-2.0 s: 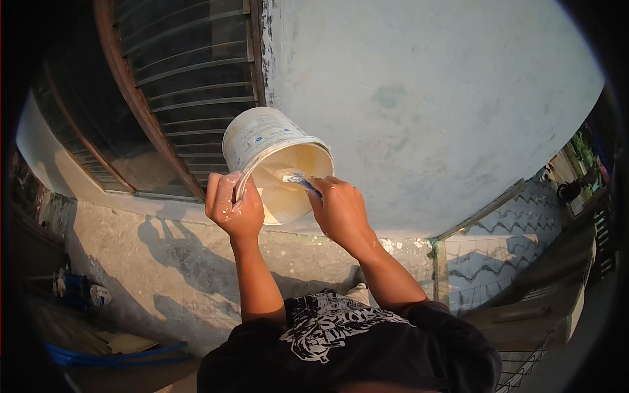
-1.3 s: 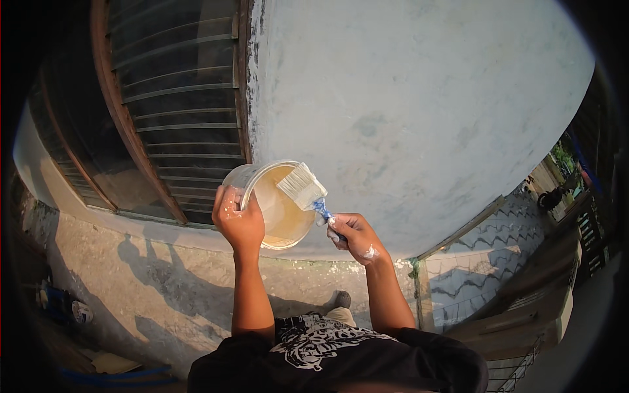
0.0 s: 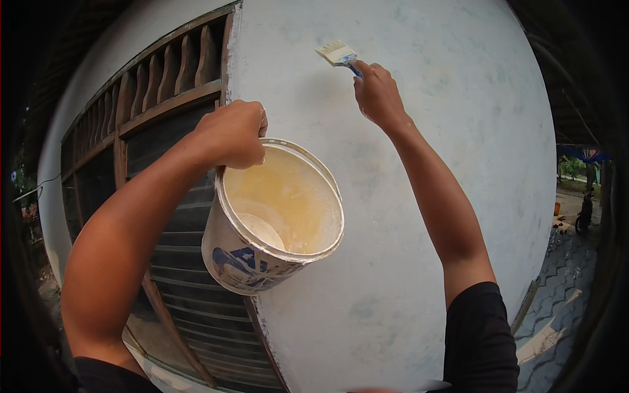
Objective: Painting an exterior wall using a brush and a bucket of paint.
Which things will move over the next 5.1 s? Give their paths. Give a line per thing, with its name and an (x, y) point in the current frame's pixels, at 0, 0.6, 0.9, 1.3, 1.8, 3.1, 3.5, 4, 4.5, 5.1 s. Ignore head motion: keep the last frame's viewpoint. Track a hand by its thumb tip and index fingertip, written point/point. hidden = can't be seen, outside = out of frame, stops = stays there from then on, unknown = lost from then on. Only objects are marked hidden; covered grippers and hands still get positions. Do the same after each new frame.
white paint bucket with blue label: (272, 215) (249, 193) (247, 190) (255, 184) (255, 183) (250, 187) (254, 186) (256, 187) (249, 193) (241, 181)
paintbrush with blue handle: (346, 61) (324, 41) (317, 67) (338, 35) (323, 29) (346, 93) (346, 61) (353, 49) (343, 77) (313, 99)
left hand: (254, 161)/(247, 142) (232, 142)/(229, 124) (226, 139)/(220, 128) (236, 132)/(233, 119) (236, 129)/(237, 119) (227, 133)/(228, 123) (237, 136)/(232, 121) (240, 137)/(237, 122) (223, 144)/(217, 131) (213, 123)/(214, 117)
right hand: (357, 78)/(354, 62) (339, 56)/(337, 56) (342, 73)/(340, 76) (361, 46)/(359, 47) (348, 35)/(344, 36) (361, 114)/(362, 117) (368, 79)/(368, 83) (373, 71)/(371, 75) (376, 91)/(375, 95) (350, 98)/(341, 96)

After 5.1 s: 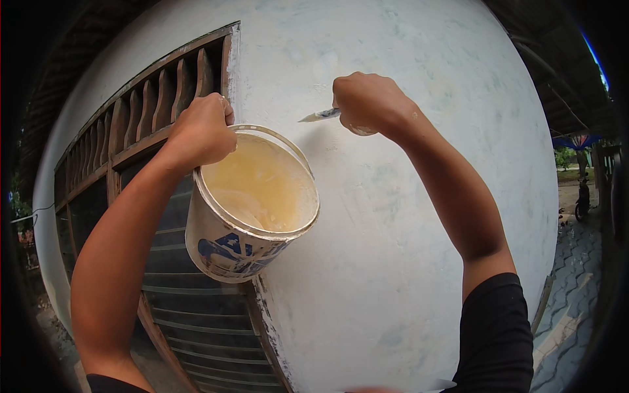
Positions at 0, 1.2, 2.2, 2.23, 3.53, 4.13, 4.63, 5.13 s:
white paint bucket with blue label: (252, 203) (250, 198) (241, 238) (241, 244) outside outside outside outside
paintbrush with blue handle: (325, 115) (343, 128) (319, 103) (314, 115) outside outside outside outside
left hand: (220, 138)/(222, 133) (226, 137)/(226, 126) (214, 189)/(209, 172) (213, 193)/(206, 177) outside outside outside outside
right hand: (364, 112)/(353, 112) (380, 133)/(377, 137) (333, 124)/(333, 126) (328, 135)/(329, 137) outside outside outside outside

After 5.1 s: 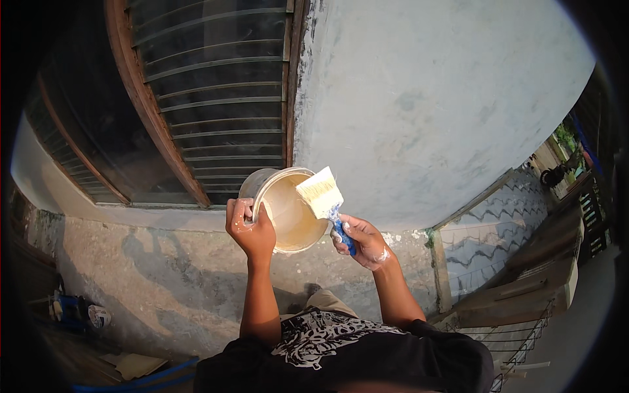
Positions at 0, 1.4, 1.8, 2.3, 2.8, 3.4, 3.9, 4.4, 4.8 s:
white paint bucket with blue label: (284, 208) (258, 136) (264, 137) (267, 136) (265, 139) (263, 143) (254, 145) (271, 138) (288, 140)
paintbrush with blue handle: (328, 206) (351, 61) (359, 68) (354, 69) (356, 67) (353, 96) (339, 144) (338, 125) (393, 101)
left hand: (260, 206)/(255, 209) (229, 124)/(222, 124) (235, 124)/(228, 122) (239, 121)/(232, 120) (236, 124)/(230, 123) (235, 130)/(229, 130) (233, 133)/(227, 131) (245, 122)/(239, 122) (262, 122)/(256, 120)
right hand: (343, 228)/(328, 219) (352, 86)/(358, 80) (358, 95)/(362, 88) (356, 98)/(358, 89) (358, 96)/(360, 87) (353, 119)/(359, 111) (347, 155)/(350, 153) (343, 139)/(349, 130) (385, 120)/(394, 116)

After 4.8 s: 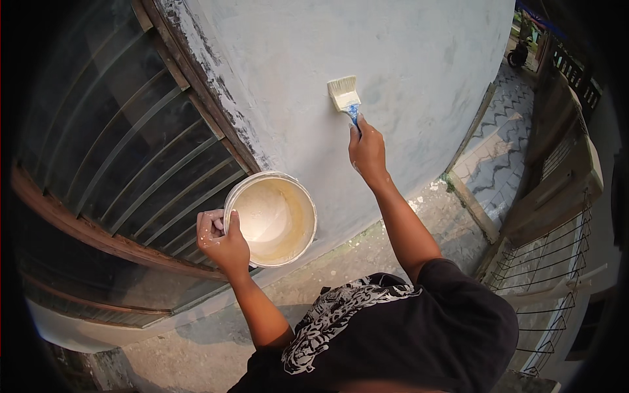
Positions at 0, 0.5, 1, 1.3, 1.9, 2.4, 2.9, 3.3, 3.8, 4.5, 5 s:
white paint bucket with blue label: (270, 218) (275, 223) (277, 251) (296, 250) (299, 254) (339, 214) (338, 189) (331, 179) (336, 174) (331, 166) (327, 150)
paintbrush with blue handle: (349, 105) (348, 140) (334, 175) (345, 182) (335, 193) (389, 182) (361, 206) (345, 188) (338, 187) (366, 160) (387, 14)
left hand: (234, 215)/(228, 219) (237, 221)/(231, 226) (242, 251)/(237, 256) (260, 255)/(257, 260) (265, 258)/(262, 263) (301, 216)/(299, 213) (313, 212)/(317, 213) (307, 203)/(311, 204) (313, 197)/(317, 201) (290, 160)/(280, 161) (277, 98)/(267, 99)
right hand: (352, 131)/(358, 120) (361, 148)/(361, 146) (340, 189)/(344, 179) (354, 189)/(354, 188) (348, 197)/(349, 193) (404, 199)/(396, 186) (385, 217)/(373, 204) (366, 202)/(359, 192) (359, 199)/(353, 193) (392, 172)/(377, 169) (431, 42)/(401, 23)

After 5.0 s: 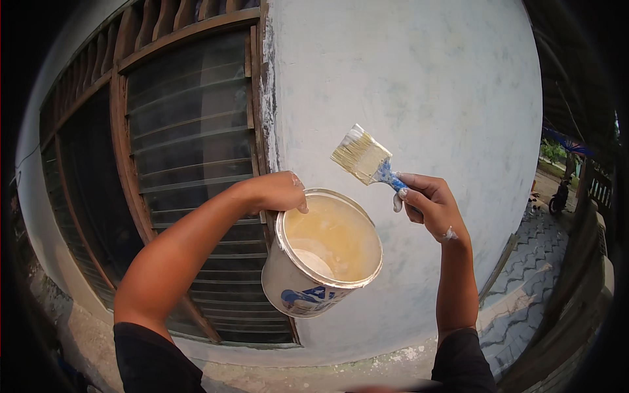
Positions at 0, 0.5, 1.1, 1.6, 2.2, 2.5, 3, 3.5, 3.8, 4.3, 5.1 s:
white paint bucket with blue label: (322, 253) (275, 159) (248, 129) (238, 132) (247, 133) (253, 130) (244, 133) (238, 126) (240, 130) (240, 131) (257, 139)
paintbrush with blue handle: (378, 169) (338, 49) outside outside (317, 9) outside (309, 4) (310, 27) outside (319, 107) (328, 123)
left hand: (303, 206)/(300, 206) (263, 106)/(255, 109) (240, 69)/(234, 74) (227, 75)/(219, 79) (233, 76)/(227, 78) (240, 76)/(232, 77) (231, 77)/(222, 78) (222, 75)/(211, 76) (227, 78)/(216, 77) (221, 81)/(207, 78) (240, 89)/(233, 82)
right hand: (403, 190)/(389, 176) (356, 69)/(350, 51) (322, 3)/(319, 3) outside (337, 7)/(334, 8) (330, 1)/(326, 0) outside (332, 37)/(328, 36) (345, 10)/(342, 11) (354, 106)/(352, 108) (349, 136)/(350, 140)

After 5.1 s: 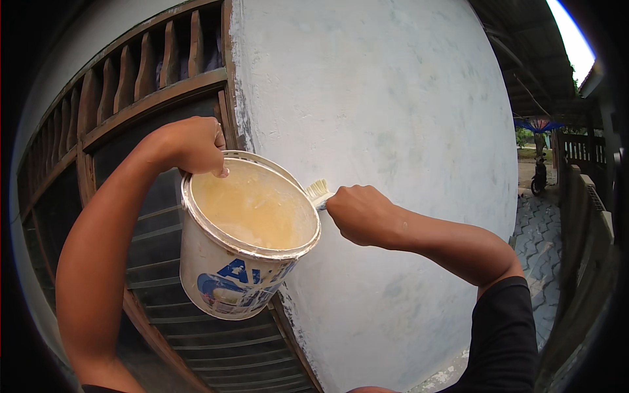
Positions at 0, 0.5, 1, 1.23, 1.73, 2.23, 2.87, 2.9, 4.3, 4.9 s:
white paint bucket with blue label: (249, 234) (279, 233) (337, 255) (369, 256) (467, 227) (497, 222) (465, 227) (462, 227) (434, 170) (427, 176)
paintbrush with blue handle: (321, 196) (388, 89) (412, 213) (457, 182) (508, 216) (485, 238) (488, 209) (486, 207) (429, 69) (434, 75)
left hand: (218, 177)/(207, 168) (255, 179)/(245, 163) (317, 204)/(310, 190) (353, 209)/(346, 199) (448, 190)/(449, 181) (484, 185)/(488, 178) (450, 188)/(440, 182) (448, 187)/(439, 182) (427, 123)/(416, 119) (417, 129)/(410, 128)
right hand: (347, 207)/(348, 211) (407, 116)/(406, 116) (435, 223)/(430, 220) (477, 192)/(471, 182) (526, 217)/(521, 206) (503, 235)/(503, 238) (506, 203)/(504, 201) (506, 202)/(504, 201) (441, 89)/(432, 78) (450, 89)/(442, 88)

